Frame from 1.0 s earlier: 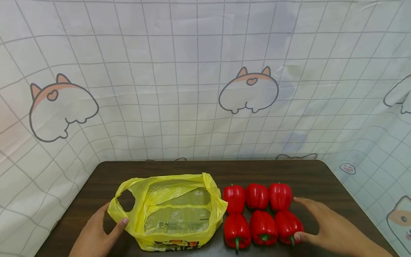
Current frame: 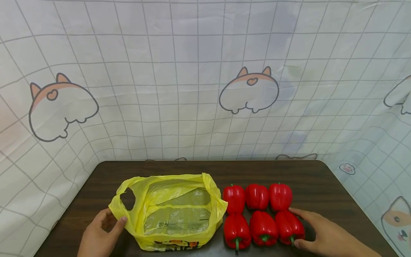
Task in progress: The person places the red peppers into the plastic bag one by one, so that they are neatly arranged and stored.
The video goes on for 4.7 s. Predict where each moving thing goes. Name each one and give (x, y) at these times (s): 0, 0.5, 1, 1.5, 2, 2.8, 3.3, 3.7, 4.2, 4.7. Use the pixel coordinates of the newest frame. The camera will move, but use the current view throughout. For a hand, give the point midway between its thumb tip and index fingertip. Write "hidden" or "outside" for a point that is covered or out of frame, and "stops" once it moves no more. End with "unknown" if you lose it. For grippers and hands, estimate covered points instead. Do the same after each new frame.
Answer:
red bell pepper: (290, 228) (290, 227) (290, 228) (293, 228) (292, 218) (271, 209) (256, 207) (247, 206) (234, 207) (223, 207)
right hand: (288, 224) (286, 221) (287, 221) (290, 220) (288, 210) (268, 203) (255, 201) (246, 201) (234, 203) (222, 202)

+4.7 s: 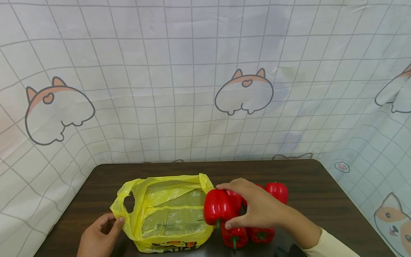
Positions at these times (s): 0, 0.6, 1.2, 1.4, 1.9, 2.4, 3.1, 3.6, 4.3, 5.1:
red bell pepper: (220, 207) (203, 208) (193, 208) (189, 208) (184, 213) (194, 211) (192, 207) (196, 217) (201, 219) (202, 219)
right hand: (219, 202) (203, 203) (194, 204) (191, 204) (186, 208) (195, 206) (193, 204) (195, 213) (199, 213) (214, 207)

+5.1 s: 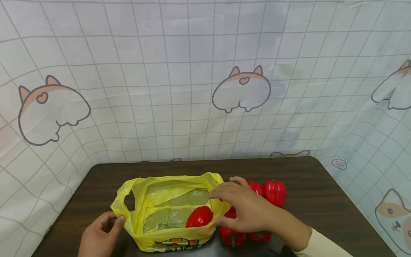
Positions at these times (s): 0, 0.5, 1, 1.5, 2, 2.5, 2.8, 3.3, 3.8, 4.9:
red bell pepper: (275, 193) (275, 193) (275, 193) (275, 193) (275, 193) (275, 193) (275, 192) (274, 186) (273, 179) (258, 168)
right hand: (211, 206) (233, 198) (249, 193) (262, 191) (269, 190) (271, 191) (271, 190) (272, 184) (271, 177) (256, 168)

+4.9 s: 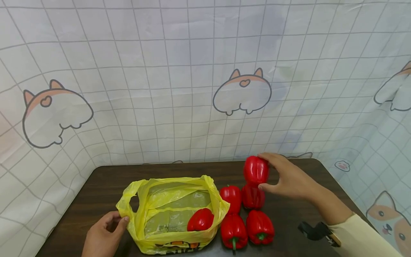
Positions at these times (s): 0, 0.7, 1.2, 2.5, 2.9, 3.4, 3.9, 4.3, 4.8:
red bell pepper: (256, 171) (244, 171) (234, 170) (204, 176) (197, 178) (190, 184) (192, 189) (197, 190) (201, 191)
right hand: (257, 170) (244, 170) (236, 168) (205, 173) (198, 175) (191, 180) (193, 185) (197, 186) (201, 186)

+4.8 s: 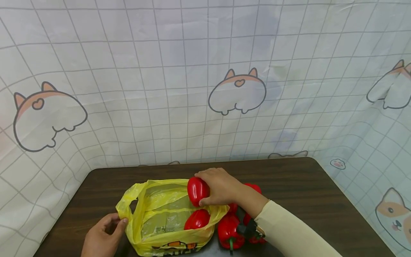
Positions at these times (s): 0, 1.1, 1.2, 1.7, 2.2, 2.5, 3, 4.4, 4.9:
red bell pepper: (198, 191) (190, 197) stops
right hand: (197, 187) (202, 185) (204, 186) (216, 189) (229, 195) (235, 199) (247, 206) (254, 221) (255, 219)

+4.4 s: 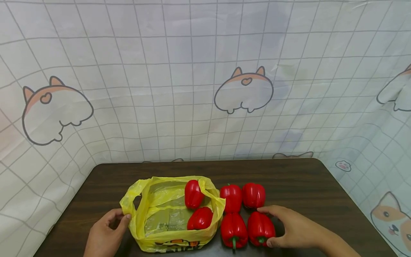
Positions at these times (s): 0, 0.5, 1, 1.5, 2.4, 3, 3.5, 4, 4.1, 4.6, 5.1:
red bell pepper: (261, 228) (262, 228) (258, 210) (250, 201) (222, 194) (201, 196) (192, 200) (184, 203) (182, 204) (178, 207) (176, 212)
right hand: (258, 221) (258, 219) (256, 205) (249, 197) (222, 191) (204, 192) (193, 195) (183, 198) (182, 199) (178, 203) (175, 208)

